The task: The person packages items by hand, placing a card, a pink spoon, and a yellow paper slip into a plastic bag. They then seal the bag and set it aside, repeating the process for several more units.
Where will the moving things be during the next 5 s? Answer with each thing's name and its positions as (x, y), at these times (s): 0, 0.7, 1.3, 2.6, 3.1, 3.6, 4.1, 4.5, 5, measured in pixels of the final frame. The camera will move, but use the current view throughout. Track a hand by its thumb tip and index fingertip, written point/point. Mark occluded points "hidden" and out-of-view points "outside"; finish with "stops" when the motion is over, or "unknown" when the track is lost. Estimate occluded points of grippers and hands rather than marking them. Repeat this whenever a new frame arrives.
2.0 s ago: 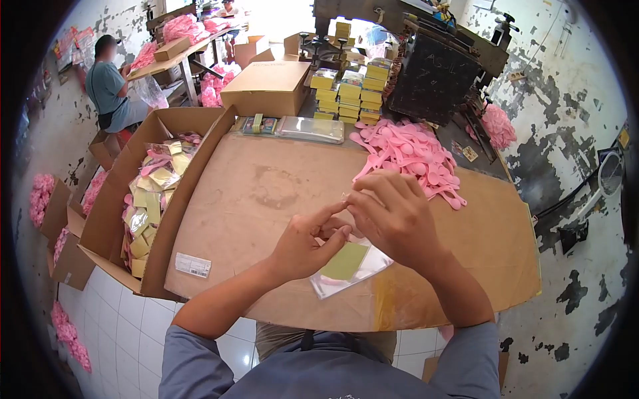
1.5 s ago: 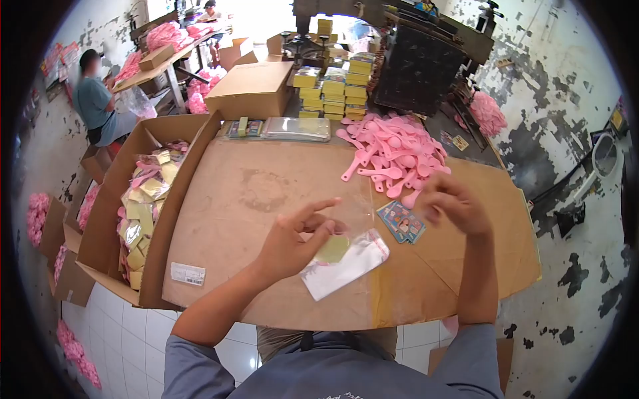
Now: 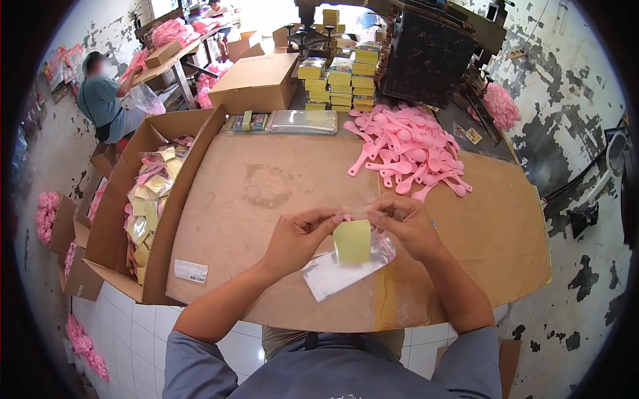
clear plastic bag: (352, 240) (353, 245) (173, 143) hidden hidden hidden hidden hidden hidden
blue picture card with yellow back: (352, 241) (353, 247) (171, 143) hidden hidden hidden hidden hidden hidden
pink plastic spoon: (347, 217) (265, 175) (191, 136) hidden hidden hidden hidden hidden hidden
blue picture card with yellow back: (410, 220) (410, 220) (410, 220) (395, 215) (375, 243) (371, 242) (341, 246) stops
pink plastic spoon: (459, 181) (459, 181) (459, 181) (459, 181) (459, 181) (459, 181) (459, 181) (454, 174) (384, 220)
left hand: (337, 221)/(345, 214) (337, 224)/(345, 213) (192, 157)/(209, 136) (351, 235)/(353, 220) (356, 250)/(363, 231) (355, 247)/(362, 228) (345, 231)/(348, 221) (346, 232)/(350, 220) (346, 230)/(353, 216)
right hand: (373, 219)/(367, 216) (370, 225)/(364, 209) (423, 200)/(424, 188) (405, 211)/(402, 196) (391, 234)/(378, 225) (379, 234)/(380, 216) (438, 196)/(432, 183) (446, 189)/(445, 180) (392, 221)/(388, 214)

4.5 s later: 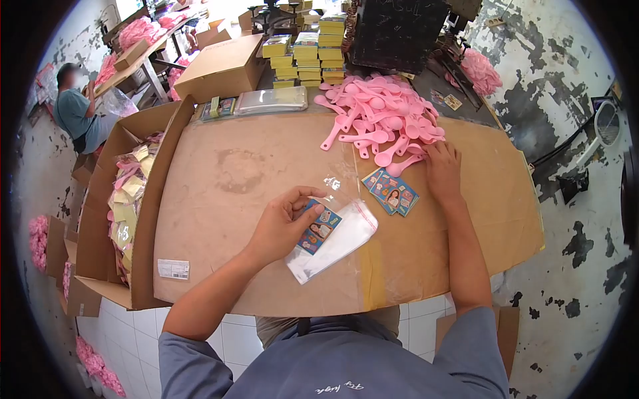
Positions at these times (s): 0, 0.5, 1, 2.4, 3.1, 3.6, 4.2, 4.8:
clear plastic bag: (316, 229) (318, 224) (321, 238) (318, 252) (320, 233) (332, 221) (336, 228) (331, 226)
blue picture card with yellow back: (318, 227) (316, 223) (326, 239) (320, 254) (322, 228) (333, 222) (336, 228) (331, 224)
pink plastic spoon: (433, 140) (358, 193) (322, 228) hidden (326, 253) (345, 244) (345, 249) (340, 249)
left hand: (321, 209)/(324, 196) (320, 207)/(326, 192) (328, 212)/(335, 200) (326, 233)/(333, 201) (320, 201)/(328, 194) (316, 202)/(322, 193) (318, 211)/(324, 202) (315, 206)/(319, 198)
right hand: (427, 156)/(425, 147) (368, 193)/(363, 186) (331, 207)/(300, 181) (336, 191)/(338, 180) (432, 174)/(430, 168) (345, 203)/(340, 193) (354, 202)/(348, 201) (348, 205)/(342, 193)

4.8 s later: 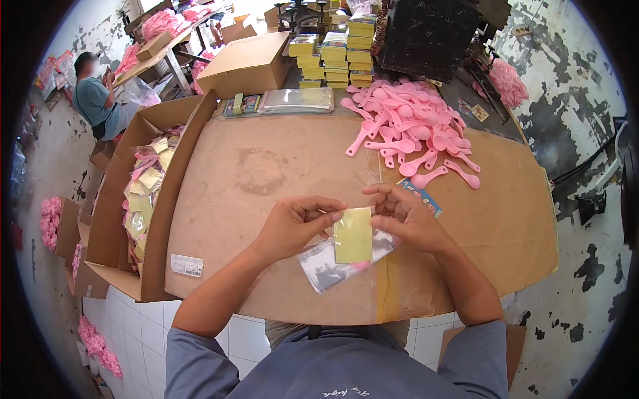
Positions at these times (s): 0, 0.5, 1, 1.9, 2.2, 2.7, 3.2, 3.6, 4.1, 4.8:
clear plastic bag: (352, 237) (223, 132) hidden hidden hidden hidden hidden hidden hidden hidden
blue picture card with yellow back: (352, 235) (215, 134) hidden hidden hidden hidden hidden hidden hidden hidden
pink plastic spoon: (360, 263) (251, 124) hidden hidden hidden hidden hidden hidden hidden hidden
clear plastic bag: hidden hidden (348, 250) (339, 228) (341, 225) (341, 216) (337, 245) (331, 250) (340, 244) (332, 248)
blue picture card with yellow back: (414, 205) (414, 205) (415, 203) (392, 225) (369, 245) (372, 246) (371, 246) (377, 234) (383, 208) (337, 244)
left hand: (337, 216)/(342, 207) (214, 151)/(237, 139) (351, 231)/(345, 224) (335, 209)/(339, 201) (334, 214)/(335, 214) (324, 203)/(326, 205) (340, 219)/(342, 219) (315, 212)/(326, 209) (345, 215)/(347, 219) (344, 224)/(346, 222)
right hand: (372, 218)/(366, 205) (423, 185)/(421, 170) (428, 202)/(429, 193) (399, 222)/(393, 212) (383, 240)/(378, 233) (388, 235)/(385, 231) (385, 239)/(378, 233) (386, 228)/(382, 218) (392, 205)/(392, 190) (418, 182)/(410, 173)

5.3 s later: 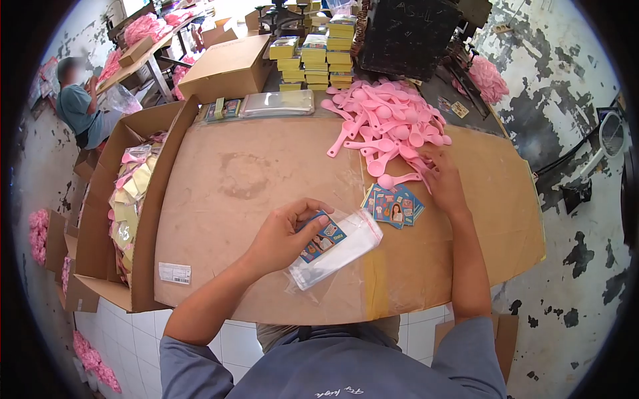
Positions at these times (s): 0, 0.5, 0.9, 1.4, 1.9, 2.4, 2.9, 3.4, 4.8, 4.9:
clear plastic bag: (319, 242) (318, 239) (319, 244) (321, 250) (322, 252) (317, 246) (321, 250) (316, 243) (317, 264) (313, 264)
blue picture card with yellow back: (321, 237) (320, 234) (320, 239) (321, 249) (322, 251) (318, 242) (317, 251) (313, 243) (314, 272) (308, 273)
pink plastic spoon: (398, 180) (389, 183) (343, 213) (342, 214) (344, 210) (343, 213) (337, 220) (354, 201) (298, 277) (282, 290)
left hand: (326, 221)/(329, 214) (326, 219)/(329, 210) (329, 225)/(332, 215) (331, 233)/(336, 224) (335, 232)/(339, 221) (333, 229)/(336, 216) (332, 232)/(338, 224) (329, 224)/(333, 212) (330, 236)/(344, 235) (324, 236)/(341, 235)
right hand: (427, 170)/(422, 153) (413, 178)/(408, 167) (376, 208)/(371, 199) (370, 213)/(364, 200) (377, 208)/(371, 198) (377, 205)/(375, 199) (364, 218)/(360, 206) (390, 191)/(384, 178) (387, 205)/(325, 175) (352, 238)/(319, 212)

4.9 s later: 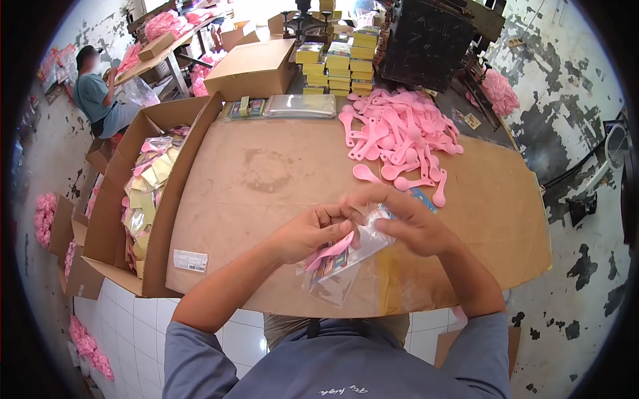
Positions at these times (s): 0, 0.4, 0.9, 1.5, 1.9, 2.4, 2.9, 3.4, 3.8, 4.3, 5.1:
clear plastic bag: (337, 251) (348, 226) (346, 239) (339, 232) (351, 221) (352, 225) (362, 227) (361, 229) (358, 220) (194, 122) hidden
blue picture card with yellow back: (332, 259) (339, 253) (347, 244) (340, 234) (354, 230) (352, 226) (362, 228) (361, 229) (358, 220) (190, 125) hidden
pink plastic spoon: (332, 250) (353, 226) (342, 212) hidden hidden hidden hidden hidden hidden (206, 113) hidden
left hand: (348, 226)/(363, 228) (350, 231)/(360, 194) (352, 214)/(358, 190) (343, 206)/(350, 193) (345, 197)/(353, 180) (341, 195)/(342, 178) (345, 206)/(353, 199) (345, 209)/(352, 203) (340, 203)/(346, 193) (194, 135)/(209, 121) (348, 211)/(349, 214)
right hand: (377, 226)/(348, 200) (378, 202)/(377, 195) (365, 192)/(365, 178) (470, 171)/(467, 176) (509, 195)/(511, 179) (364, 217)/(355, 196) (376, 206)/(371, 200) (377, 209)/(370, 203) (372, 218)/(365, 201) (373, 233)/(371, 222) (421, 208)/(423, 195)

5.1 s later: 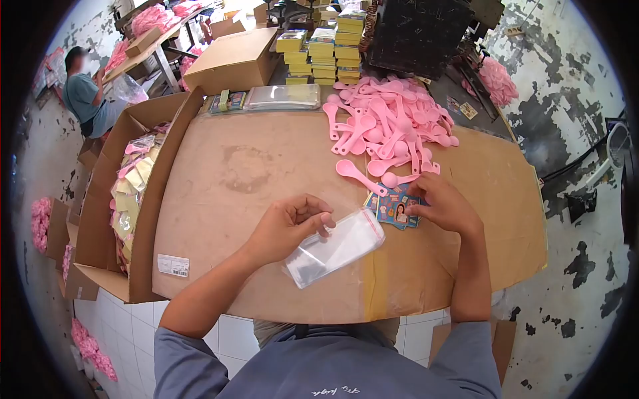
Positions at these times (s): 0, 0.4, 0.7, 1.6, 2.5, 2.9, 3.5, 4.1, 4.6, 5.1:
clear plastic bag: (318, 249) (323, 249) (323, 254) (323, 235) (323, 262) (333, 248) (332, 262) (334, 260) (330, 267) (326, 243)
blue picture card with yellow back: (398, 208) (386, 204) (362, 229) (307, 250) (308, 298) (297, 313) (271, 344) (283, 330) (304, 317) (310, 267)
pink plastic spoon: (358, 176) (358, 176) (358, 176) (353, 179) (319, 263) (362, 250) (341, 250) hidden hidden (341, 219)
left hand: (328, 215)/(329, 217) (336, 222)/(339, 227) (339, 233)/(342, 231) (329, 217)/(333, 213) (341, 240)/(354, 238) (341, 253)/(354, 217) (343, 240)/(352, 228) (338, 239)/(344, 207) (343, 246)/(343, 207) (328, 217)/(334, 207)
right hand: (410, 208)/(413, 193) (405, 200)/(404, 189) (382, 215)/(373, 202) (366, 188)/(366, 180) (384, 225)/(351, 203) (373, 239)/(373, 232) (340, 237)/(344, 224) (364, 201)/(365, 186) (351, 209)/(354, 197) (516, 188)/(516, 180)

